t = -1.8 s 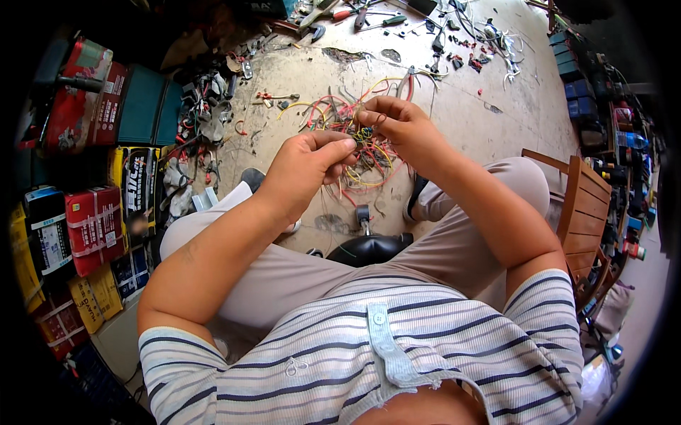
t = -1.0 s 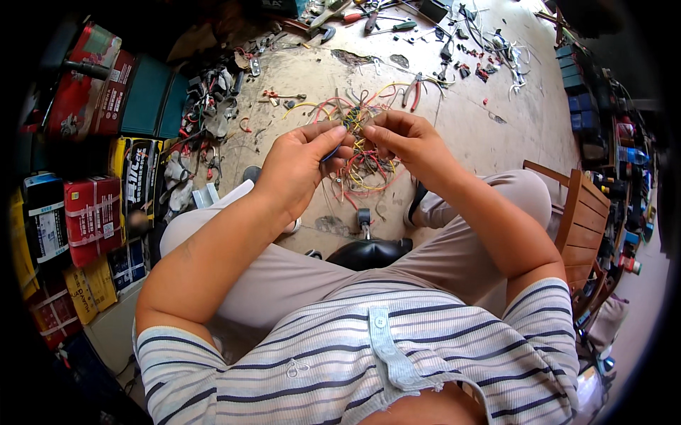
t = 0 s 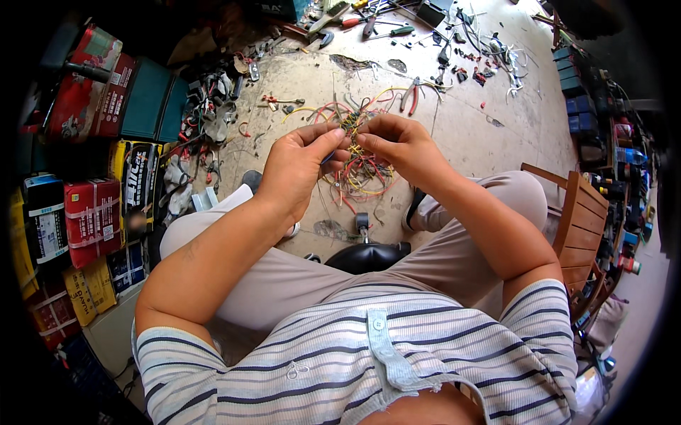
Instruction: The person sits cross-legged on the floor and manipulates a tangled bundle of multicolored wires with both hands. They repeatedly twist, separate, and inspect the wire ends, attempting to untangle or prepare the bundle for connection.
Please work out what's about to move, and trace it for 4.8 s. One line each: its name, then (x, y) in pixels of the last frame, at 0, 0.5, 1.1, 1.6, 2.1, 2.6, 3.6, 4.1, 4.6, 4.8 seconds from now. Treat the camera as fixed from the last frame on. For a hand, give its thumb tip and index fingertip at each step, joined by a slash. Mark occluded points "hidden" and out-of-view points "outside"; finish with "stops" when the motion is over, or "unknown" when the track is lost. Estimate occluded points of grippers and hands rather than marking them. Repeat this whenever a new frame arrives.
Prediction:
small twisted bundle of yellow, green and blue wires: (350, 124) (370, 140) (364, 132) (361, 125) (360, 123) (363, 127) (362, 130) (359, 136) (355, 138) (353, 137)
left hand: (338, 133)/(343, 130) (359, 150)/(359, 144) (352, 143)/(353, 140) (346, 137)/(352, 136) (342, 126)/(353, 124) (342, 121)/(350, 120) (348, 137)/(351, 140) (347, 143)/(344, 142) stops
right hand: (363, 140)/(363, 142) (372, 134)/(363, 125) (373, 139)/(356, 112) (383, 118)/(364, 100) (377, 115)/(368, 115) (378, 121)/(371, 119) (377, 121)/(372, 123) (374, 128)/(369, 131) (364, 132)/(368, 139) (363, 131)/(366, 138)

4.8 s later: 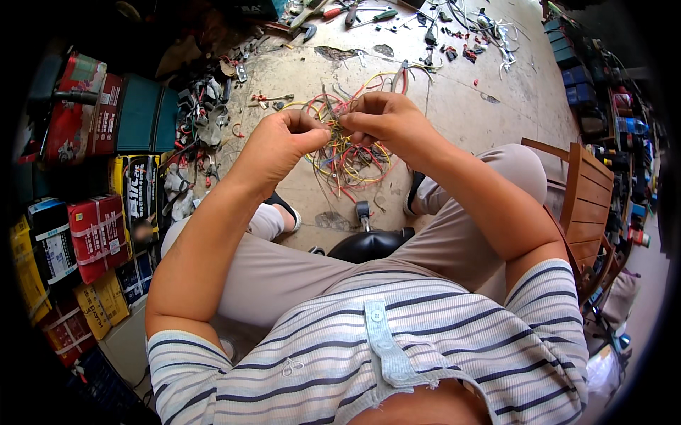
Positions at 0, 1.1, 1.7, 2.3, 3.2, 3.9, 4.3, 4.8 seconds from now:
small twisted bundle of yellow, green and blue wires: (335, 125) (329, 126) (335, 112) (336, 108) (333, 105) (324, 116) (315, 101) (307, 95)
left hand: (329, 134)/(325, 133) (326, 138)/(321, 138) (320, 113)/(323, 114) (313, 106)/(320, 110) (315, 122)/(313, 105) (311, 125)/(301, 99) (304, 117)/(302, 101) (295, 115)/(301, 104)
right hand: (344, 118)/(349, 125) (341, 125)/(346, 127) (347, 100)/(350, 108) (350, 94)/(351, 104) (346, 104)/(338, 98) (341, 125)/(330, 107) (336, 118)/(330, 112) (334, 104)/(327, 105)

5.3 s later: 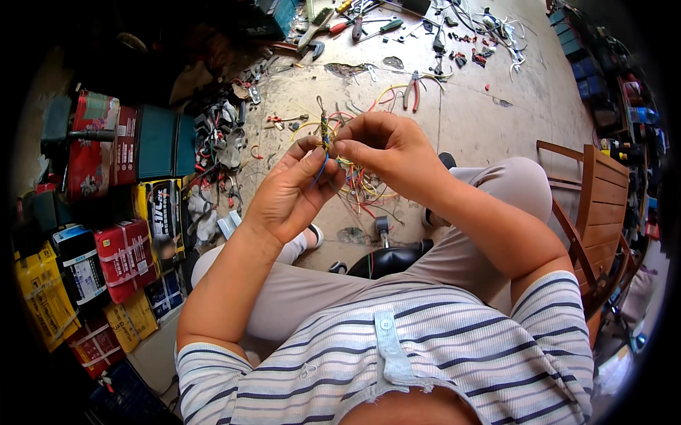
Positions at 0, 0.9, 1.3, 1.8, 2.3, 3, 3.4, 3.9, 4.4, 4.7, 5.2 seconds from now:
small twisted bundle of yellow, green and blue wires: (325, 133) (332, 140) (341, 146) (337, 144) (342, 138) (347, 134) (342, 146) (344, 153) (348, 161) (346, 165) (342, 165)
left hand: (315, 149)/(320, 144) (321, 159)/(316, 145) (329, 162)/(319, 145) (317, 160)/(313, 149) (321, 166)/(320, 151) (332, 169)/(334, 151) (311, 159)/(324, 142) (322, 168)/(330, 152) (330, 181)/(332, 173) (329, 179)/(329, 175) (317, 174)/(320, 168)
right hand: (342, 146)/(340, 144) (343, 147)/(342, 149) (351, 141)/(342, 141) (355, 151)/(351, 140) (368, 139)/(362, 133) (368, 132)/(365, 124) (360, 147)/(357, 138) (363, 147)/(358, 139) (363, 155)/(359, 146) stops

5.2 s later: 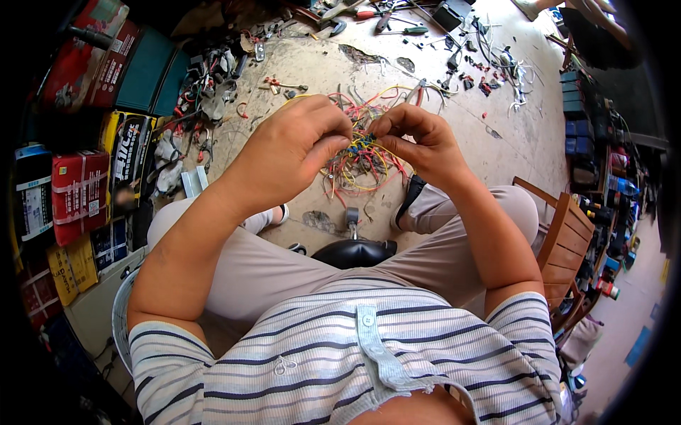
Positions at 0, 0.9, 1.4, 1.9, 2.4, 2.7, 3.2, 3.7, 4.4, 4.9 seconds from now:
small twisted bundle of yellow, green and blue wires: (362, 140) (359, 139) (358, 139) (358, 140) (357, 141) (353, 139) (352, 141) (354, 140) (353, 125) (364, 82)
left hand: (337, 141)/(341, 136) (338, 138)/(340, 134) (339, 139)/(338, 135) (338, 139)/(337, 134) (339, 143)/(337, 138) (337, 139)/(333, 134) (345, 138)/(347, 145) (347, 137)/(355, 143) (339, 133)/(341, 136) (353, 82)/(356, 88)

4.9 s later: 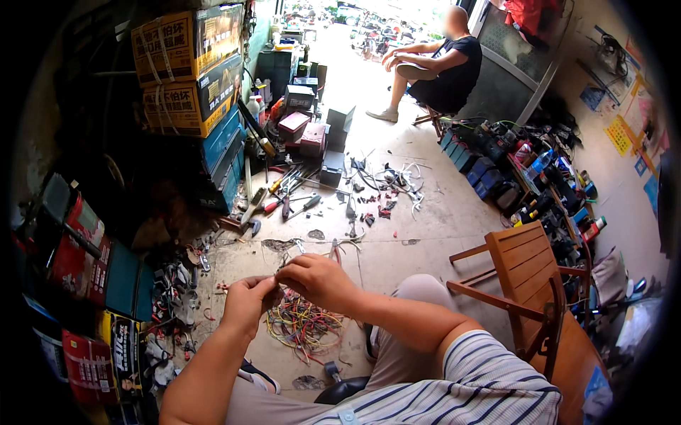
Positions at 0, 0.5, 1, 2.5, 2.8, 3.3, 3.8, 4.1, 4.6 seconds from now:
small twisted bundle of yellow, green and blue wires: (278, 277) (274, 270) (270, 265) (270, 268) (269, 269) (276, 277) (284, 283) (291, 289) (303, 299)
left hand: (272, 279)/(277, 282) (272, 272)/(274, 274) (263, 265)/(265, 264) (266, 268)/(274, 269) (263, 279)/(271, 277) (276, 287)/(277, 283) (279, 292)/(280, 288) (287, 298)/(288, 295) (300, 307)/(296, 304)
right hand: (288, 284)/(284, 277) (289, 276)/(286, 267) (280, 283)/(279, 275) (284, 283)/(282, 276) (287, 290)/(282, 283) (286, 289)/(290, 294) (298, 304)/(296, 302) (303, 273)/(292, 276) (294, 282)/(293, 279)

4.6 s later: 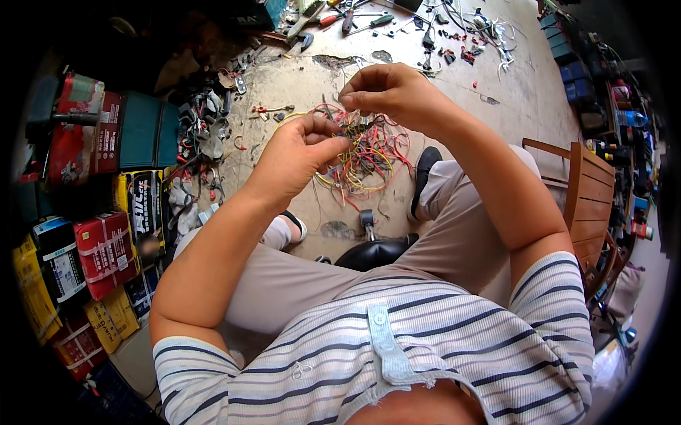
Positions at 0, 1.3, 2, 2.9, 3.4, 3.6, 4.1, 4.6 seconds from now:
small twisted bundle of yellow, green and blue wires: (355, 130) (328, 99) (325, 95) (331, 95) (328, 97) (321, 97) (337, 104) (336, 106)
left hand: (348, 141)/(343, 136) (312, 113)/(309, 107) (303, 108)/(301, 104) (320, 111)/(322, 106) (313, 113)/(318, 110) (310, 113)/(313, 111) (322, 118)/(320, 115) (323, 119)/(321, 117)
right hand: (346, 104)/(344, 99) (354, 126)/(349, 116) (357, 141)/(352, 135) (347, 141)/(340, 129) (349, 138)/(342, 130) (350, 133)/(342, 119) (340, 112)/(342, 113) (340, 121)/(341, 121)

